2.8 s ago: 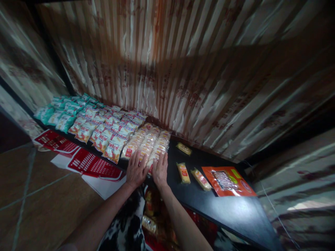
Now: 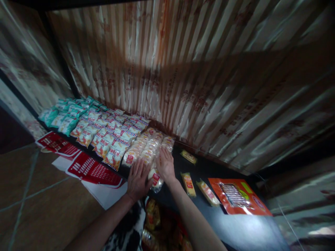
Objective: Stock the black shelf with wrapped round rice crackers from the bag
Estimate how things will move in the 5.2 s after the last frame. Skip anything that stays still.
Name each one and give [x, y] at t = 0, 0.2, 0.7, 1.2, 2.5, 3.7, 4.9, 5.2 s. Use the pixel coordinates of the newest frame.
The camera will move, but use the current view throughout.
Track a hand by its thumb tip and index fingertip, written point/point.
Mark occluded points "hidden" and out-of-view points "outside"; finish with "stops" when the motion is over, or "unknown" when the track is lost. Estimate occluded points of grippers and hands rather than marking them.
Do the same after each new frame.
left hand: [153, 179]/[151, 164] [149, 175]/[148, 162] [148, 174]/[148, 161] [141, 170]/[141, 157] [163, 222]/[168, 217] [158, 250]/[158, 237] [157, 245]/[160, 233] [158, 246]/[162, 236]
right hand: [158, 157]/[159, 149] [150, 157]/[149, 150] [150, 157]/[149, 150] [158, 168]/[160, 160] [170, 225]/[165, 208] [181, 248]/[184, 244] [185, 237]/[185, 220] [178, 246]/[178, 230]

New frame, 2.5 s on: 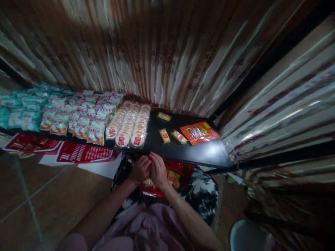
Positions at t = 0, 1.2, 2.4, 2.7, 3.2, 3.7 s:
left hand: [149, 164]/[152, 161] [152, 183]/[151, 177] [151, 180]/[153, 174] [152, 181]/[154, 175] [152, 181]/[152, 179] [151, 182]/[150, 175]
right hand: [153, 163]/[148, 156] [168, 176]/[170, 174] [169, 170]/[169, 161] [165, 176]/[165, 168] [163, 177]/[161, 176] [158, 181]/[157, 177]

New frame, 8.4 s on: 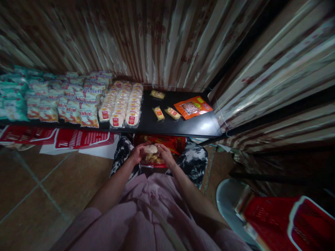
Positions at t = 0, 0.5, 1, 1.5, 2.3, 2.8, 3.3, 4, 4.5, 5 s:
wrapped round rice cracker with red label: [150, 149] [150, 149] [150, 150] [149, 151] [154, 150] [155, 154] [156, 151] [151, 146] [146, 141] [136, 137]
left hand: [146, 148]/[148, 143] [144, 145]/[147, 143] [143, 143]/[147, 143] [143, 143]/[149, 143] [147, 148]/[147, 145] [150, 148]/[150, 146] [153, 150]/[153, 150] [147, 144]/[148, 143] [140, 140]/[142, 137] [130, 136]/[131, 133]
right hand: [157, 146]/[155, 145] [156, 152]/[154, 146] [157, 154]/[154, 149] [157, 156]/[155, 151] [158, 155]/[158, 152] [160, 153]/[158, 152] [161, 152]/[159, 152] [156, 148]/[157, 147] [152, 144]/[152, 143] [141, 140]/[142, 137]

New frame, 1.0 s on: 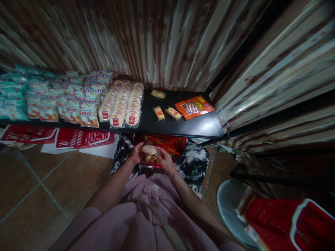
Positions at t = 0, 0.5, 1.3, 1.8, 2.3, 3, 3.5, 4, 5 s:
wrapped round rice cracker with red label: [150, 150] [150, 152] [154, 150] [155, 154] [156, 151] [152, 146] [146, 142] [136, 137] [112, 125]
left hand: [143, 143]/[147, 143] [144, 143]/[149, 143] [147, 148]/[148, 145] [150, 148]/[150, 146] [154, 150]/[154, 150] [147, 144]/[148, 143] [140, 140]/[142, 137] [130, 136]/[131, 133] [106, 127]/[105, 123]
right hand: [158, 155]/[155, 149] [157, 156]/[155, 152] [158, 155]/[158, 152] [161, 153]/[159, 152] [161, 152]/[160, 152] [156, 149]/[157, 148] [152, 144]/[152, 143] [141, 140]/[142, 137] [117, 134]/[117, 126]

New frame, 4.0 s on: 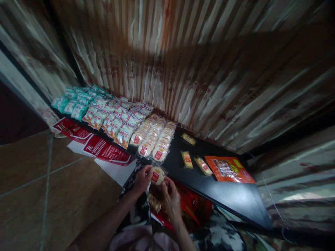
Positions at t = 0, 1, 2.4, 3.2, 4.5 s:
wrapped round rice cracker with red label: [157, 176] [140, 154] [134, 143] [136, 141] [136, 139]
left hand: [151, 171]/[153, 168] [134, 152]/[134, 148] [128, 142]/[128, 139] [136, 145]/[133, 138] [142, 146]/[141, 138]
right hand: [163, 183]/[163, 178] [144, 165]/[145, 157] [142, 155]/[138, 146] [144, 156]/[141, 147] [157, 154]/[160, 146]

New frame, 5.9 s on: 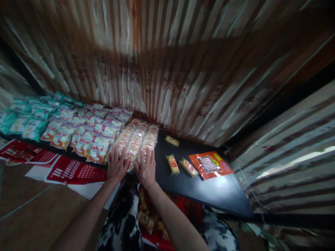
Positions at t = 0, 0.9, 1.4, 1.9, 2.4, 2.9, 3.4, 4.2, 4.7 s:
small yellow oblong snack packet: hidden hidden hidden [152, 211] [151, 213] [153, 215] [155, 215] [164, 223] [168, 228]
left hand: [128, 160]/[125, 149] [124, 160]/[121, 149] [148, 207]/[153, 199] [150, 215]/[148, 200] [150, 213]/[153, 201] [150, 213]/[155, 207] [149, 215]/[153, 202] [156, 220]/[157, 214] [163, 237]/[161, 220]
right hand: [136, 163]/[141, 152] [144, 171]/[146, 160] [151, 213]/[147, 202] [158, 223]/[156, 205] [153, 214]/[153, 201] [156, 209]/[157, 207] [162, 216]/[159, 214] [172, 219]/[168, 223] [177, 222]/[171, 223]

